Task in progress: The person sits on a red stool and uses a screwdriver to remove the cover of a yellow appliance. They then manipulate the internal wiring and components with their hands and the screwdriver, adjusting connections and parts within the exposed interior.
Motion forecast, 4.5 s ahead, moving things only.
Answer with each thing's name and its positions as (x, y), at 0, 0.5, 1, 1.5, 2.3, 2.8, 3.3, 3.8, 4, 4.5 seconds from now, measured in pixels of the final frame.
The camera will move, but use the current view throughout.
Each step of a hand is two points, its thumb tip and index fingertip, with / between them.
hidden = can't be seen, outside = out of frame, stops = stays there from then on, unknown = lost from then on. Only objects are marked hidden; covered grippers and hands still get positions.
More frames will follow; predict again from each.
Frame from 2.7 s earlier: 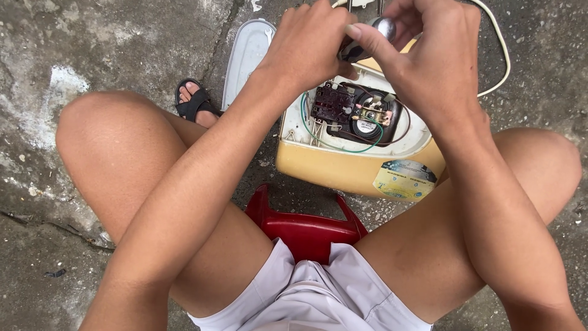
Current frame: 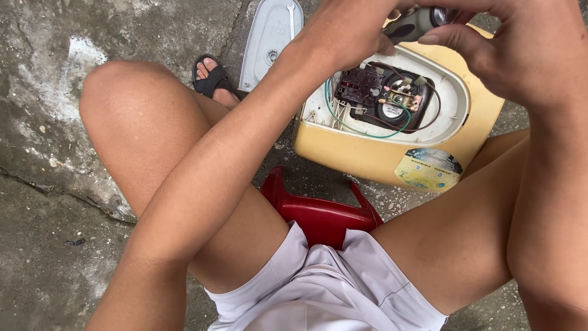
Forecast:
grey and black screwdriver with chrome cap: (413, 24) (428, 21) (431, 17) (426, 22) (413, 6) (411, 12) (400, 12) (397, 6) (391, 13) (393, 17)
left hand: (391, 53)/(398, 15) (395, 53)/(400, 23) (388, 46)/(410, 1) (397, 50)/(406, 15) (397, 49)/(385, 14) (386, 60)/(383, 32) (386, 59)/(381, 33) (386, 51)/(384, 30) (384, 54)/(382, 32) (383, 56)/(391, 25)
right hand: (422, 29)/(448, 24) (414, 32)/(477, 25) (430, 37)/(439, 1) outside outside (405, 30)/outside (400, 24)/outside (375, 19)/outside (374, 27)/outside (385, 38)/outside

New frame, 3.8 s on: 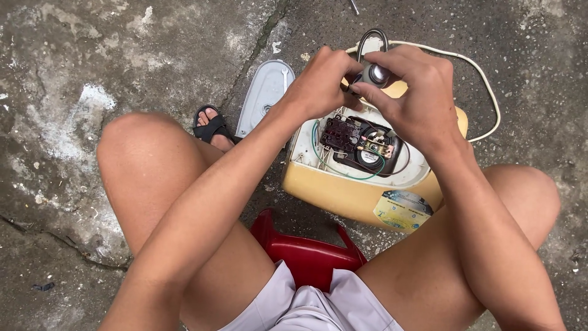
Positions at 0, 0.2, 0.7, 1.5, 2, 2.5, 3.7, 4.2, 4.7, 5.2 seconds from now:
grey and black screwdriver with chrome cap: (367, 78) (363, 82) (364, 85) (377, 81) (369, 87) (373, 88) (369, 81) (376, 87) (380, 79) (376, 84)
left hand: (362, 109)/(359, 94) (360, 111)/(358, 95) (359, 113)/(364, 90) (355, 109)/(356, 94) (348, 113)/(354, 94) (359, 114)/(355, 92) (355, 111)/(354, 97) (360, 111)/(359, 98) (359, 105)/(367, 90) (363, 112)/(364, 92)
right hand: (351, 86)/(363, 59) (351, 92)/(360, 64) (359, 100)/(357, 72) (373, 92)/(376, 45) (376, 96)/(367, 66) (367, 69)/(404, 75) (360, 86)/(383, 70) (379, 84)/(384, 74) (390, 85)/(393, 43) (376, 88)/(381, 61)

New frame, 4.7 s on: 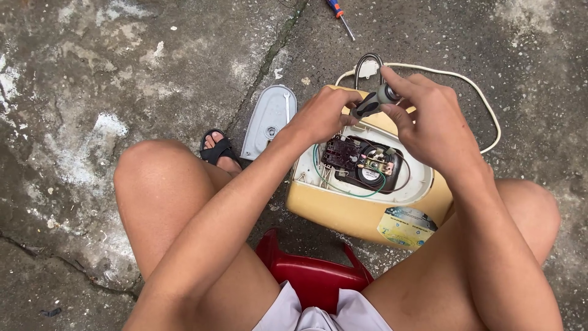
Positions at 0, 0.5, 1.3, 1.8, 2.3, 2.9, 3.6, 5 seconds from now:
grey and black screwdriver with chrome cap: (375, 101) (371, 106) (369, 116) (367, 104) (363, 105) (360, 108) (361, 109) (366, 106)
left hand: (357, 125)/(364, 111) (361, 132)/(361, 114) (354, 139)/(349, 115) (357, 134)/(351, 119) (354, 134)/(348, 118) (353, 138)/(348, 120) (351, 140)/(347, 122) (355, 132)/(351, 119)
right hand: (383, 107)/(384, 69) (371, 110)/(374, 86) (366, 130)/(367, 93) (370, 118)/(365, 74) (363, 109)/(361, 92) (364, 113)/(358, 94) (360, 123)/(356, 87) (357, 112)/(370, 89)

